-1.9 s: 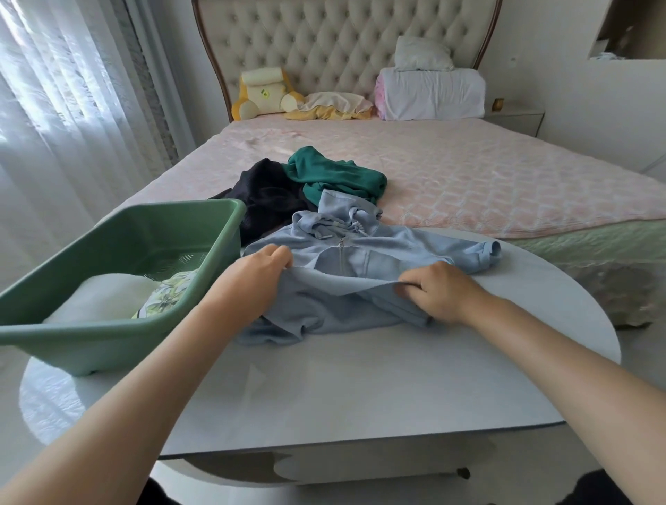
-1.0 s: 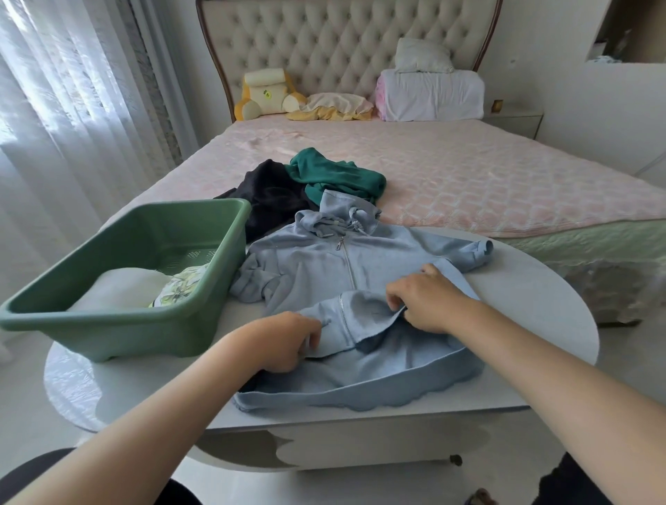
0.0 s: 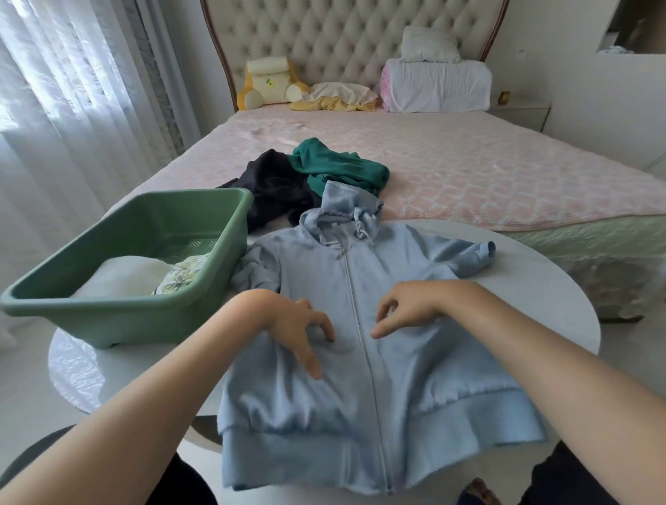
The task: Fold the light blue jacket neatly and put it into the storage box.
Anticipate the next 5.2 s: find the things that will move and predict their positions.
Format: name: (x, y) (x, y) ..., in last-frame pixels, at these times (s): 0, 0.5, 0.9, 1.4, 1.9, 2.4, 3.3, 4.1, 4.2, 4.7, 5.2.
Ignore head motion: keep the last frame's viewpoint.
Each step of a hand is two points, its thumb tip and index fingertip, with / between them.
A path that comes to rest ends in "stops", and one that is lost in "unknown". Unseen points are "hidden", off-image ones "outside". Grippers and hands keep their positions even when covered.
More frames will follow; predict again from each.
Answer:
light blue hooded zip jacket: (362, 333) (360, 328) (355, 304) (353, 300) (352, 292) (359, 332) (360, 334) (362, 337) (362, 336) (364, 342) (358, 320)
left hand: (319, 375)/(330, 338) (335, 277)/(326, 253) (326, 204)/(323, 212) (327, 209)/(331, 214) (326, 202)/(322, 197) (302, 296)/(311, 310) (322, 290)/(324, 275) (289, 261)/(300, 264) (308, 262)/(319, 261) (303, 251)/(303, 243) (297, 232)/(306, 212)
right hand: (372, 339)/(378, 325) (364, 283)/(358, 250) (367, 212)/(362, 211) (369, 206)/(367, 205) (346, 183)/(365, 188) (365, 286)/(366, 298) (355, 279)/(362, 274) (320, 322)/(310, 313) (322, 293)/(311, 297) (393, 249)/(388, 239) (382, 221)/(375, 210)

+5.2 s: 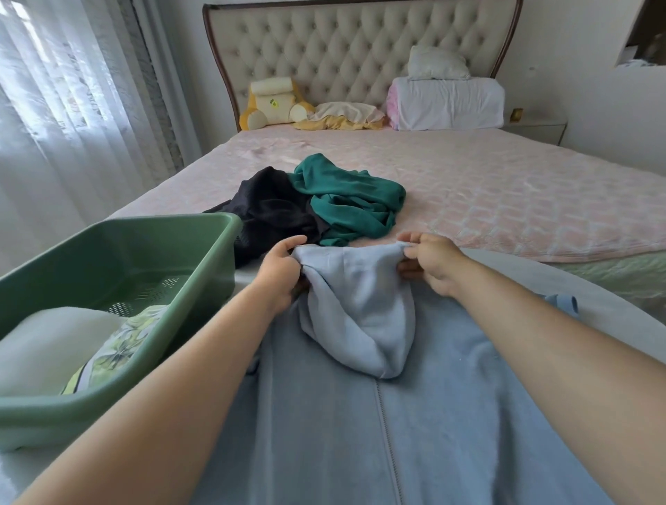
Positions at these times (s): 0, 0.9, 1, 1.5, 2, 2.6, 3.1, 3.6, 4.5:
light blue hooded zip jacket: (379, 390) (377, 392) (379, 394) (381, 393) (383, 398) (380, 401) (383, 401) (365, 402) (388, 411)
left hand: (297, 269)/(308, 242) (303, 284)/(307, 285) (304, 285)/(311, 286) (350, 298)/(349, 282) (410, 356)/(388, 285) (395, 377)/(371, 305) (348, 315)/(334, 281) (218, 290)/(216, 247) (289, 330)/(306, 308)
right hand: (407, 254)/(398, 240) (369, 291)/(357, 286) (379, 311)/(359, 302) (391, 274)/(387, 285) (401, 282)/(395, 283) (373, 305)/(379, 279) (362, 299)/(374, 282) (209, 338)/(237, 333) (345, 335)/(365, 351)

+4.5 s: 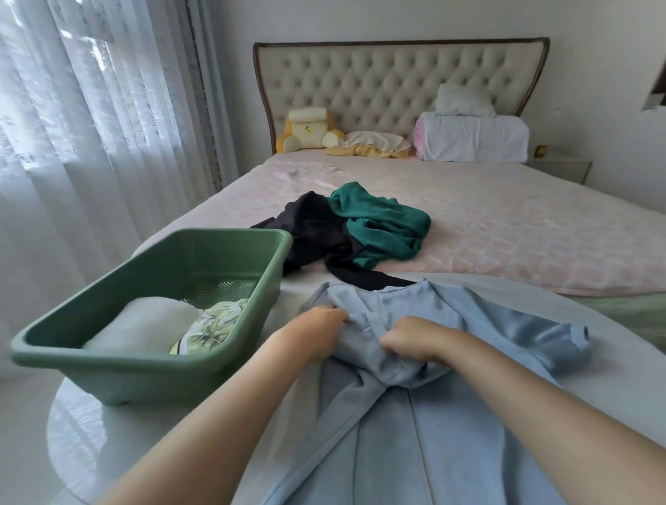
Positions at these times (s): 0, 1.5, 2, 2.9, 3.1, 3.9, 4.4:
light blue hooded zip jacket: (413, 406) (409, 399) (409, 403) (411, 408) (411, 405) (399, 382) (427, 394)
left hand: (332, 331)/(345, 315) (323, 288)/(331, 280) (337, 321)/(336, 298) (337, 330)/(333, 332) (354, 333)/(354, 316) (354, 307)/(349, 288) (494, 311)/(497, 296)
right hand: (380, 338)/(395, 354) (365, 289)/(366, 295) (371, 311)/(386, 310) (384, 310)/(376, 278) (358, 335)/(371, 326) (370, 299)/(375, 288) (554, 333)/(533, 306)

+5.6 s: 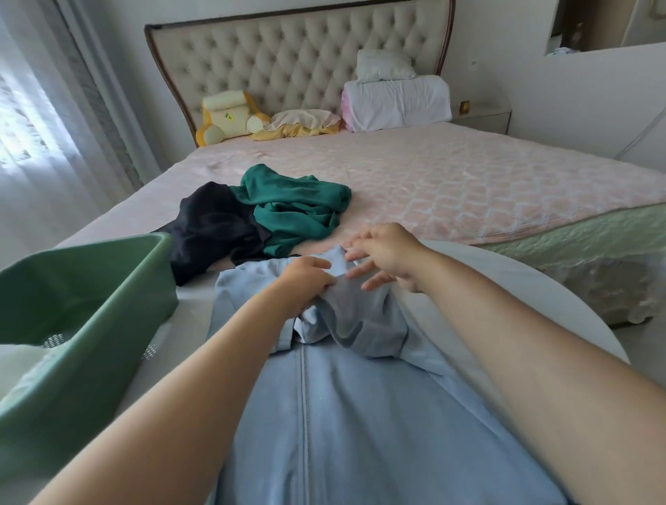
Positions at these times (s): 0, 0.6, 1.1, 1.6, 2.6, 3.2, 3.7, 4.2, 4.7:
light blue hooded zip jacket: (328, 380) (329, 382) (320, 372) (314, 371) (313, 358) (303, 361) (332, 353) (337, 351) (350, 353)
left hand: (335, 274)/(333, 271) (326, 275)/(340, 277) (306, 253)/(322, 255) (313, 291)/(288, 270) (222, 293)/(210, 284) (219, 280)/(222, 261) (313, 255)/(325, 258) (314, 278)/(303, 240) (314, 279)/(305, 258)
right hand: (354, 245)/(349, 249) (355, 343)/(350, 334) (320, 294)/(335, 252) (301, 315)/(314, 279) (276, 275)/(268, 267) (252, 314)/(261, 300) (322, 251)/(325, 263) (334, 250)/(325, 237) (318, 272)/(319, 262)

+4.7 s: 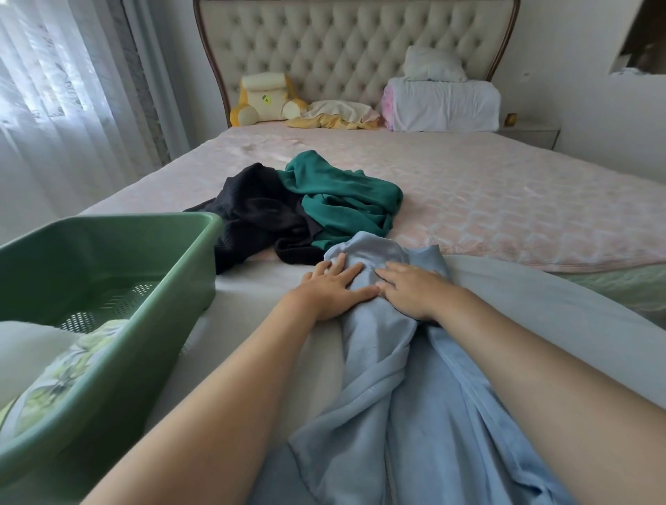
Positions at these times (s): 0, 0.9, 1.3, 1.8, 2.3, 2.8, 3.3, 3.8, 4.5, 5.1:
light blue hooded zip jacket: (406, 380) (412, 460) (459, 497) (448, 466) outside (428, 457) (401, 410) (403, 402) (400, 406) (380, 380)
left hand: (376, 289)/(361, 262) (316, 446)/(289, 443) outside outside outside (390, 350)/(391, 338) (380, 289)/(371, 266) (393, 280)/(386, 273) (381, 295)/(387, 288) (311, 274)/(319, 279)
right hand: (377, 280)/(375, 268) (411, 457)/(371, 457) (422, 365)/(428, 456) (477, 469)/(475, 461) outside/(452, 429) (410, 357)/(405, 341) (388, 319)/(390, 290) (444, 285)/(440, 274) (424, 276)/(425, 284) (375, 269)/(363, 267)

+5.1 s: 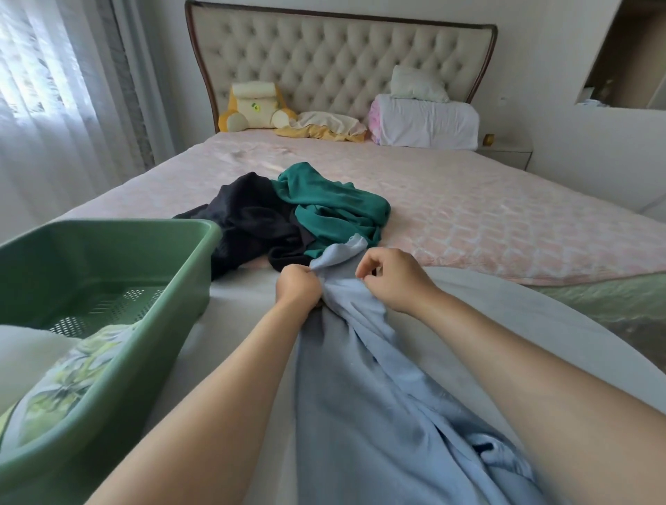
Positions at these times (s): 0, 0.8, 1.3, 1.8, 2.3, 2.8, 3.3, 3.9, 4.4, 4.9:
light blue hooded zip jacket: (373, 385) (361, 387) (367, 404) (380, 429) (387, 450) (397, 480) (381, 476) (366, 474) (354, 470) (352, 462)
left hand: (306, 282)/(315, 287) (317, 284)/(313, 262) (323, 295)/(331, 282) (347, 320)/(368, 308) outside/(439, 461) (392, 453)/(412, 464) outside (370, 466)/(353, 468) (326, 388)/(303, 420) (316, 356)/(309, 368)
right hand: (370, 279)/(358, 277) (315, 323)/(323, 277) (309, 349)/(337, 286) (362, 402)/(364, 375) (424, 438)/(453, 438) (415, 409)/(425, 426) (370, 429)/(355, 411) (371, 429)/(363, 393) (319, 446)/(320, 367) (353, 382)/(345, 326)

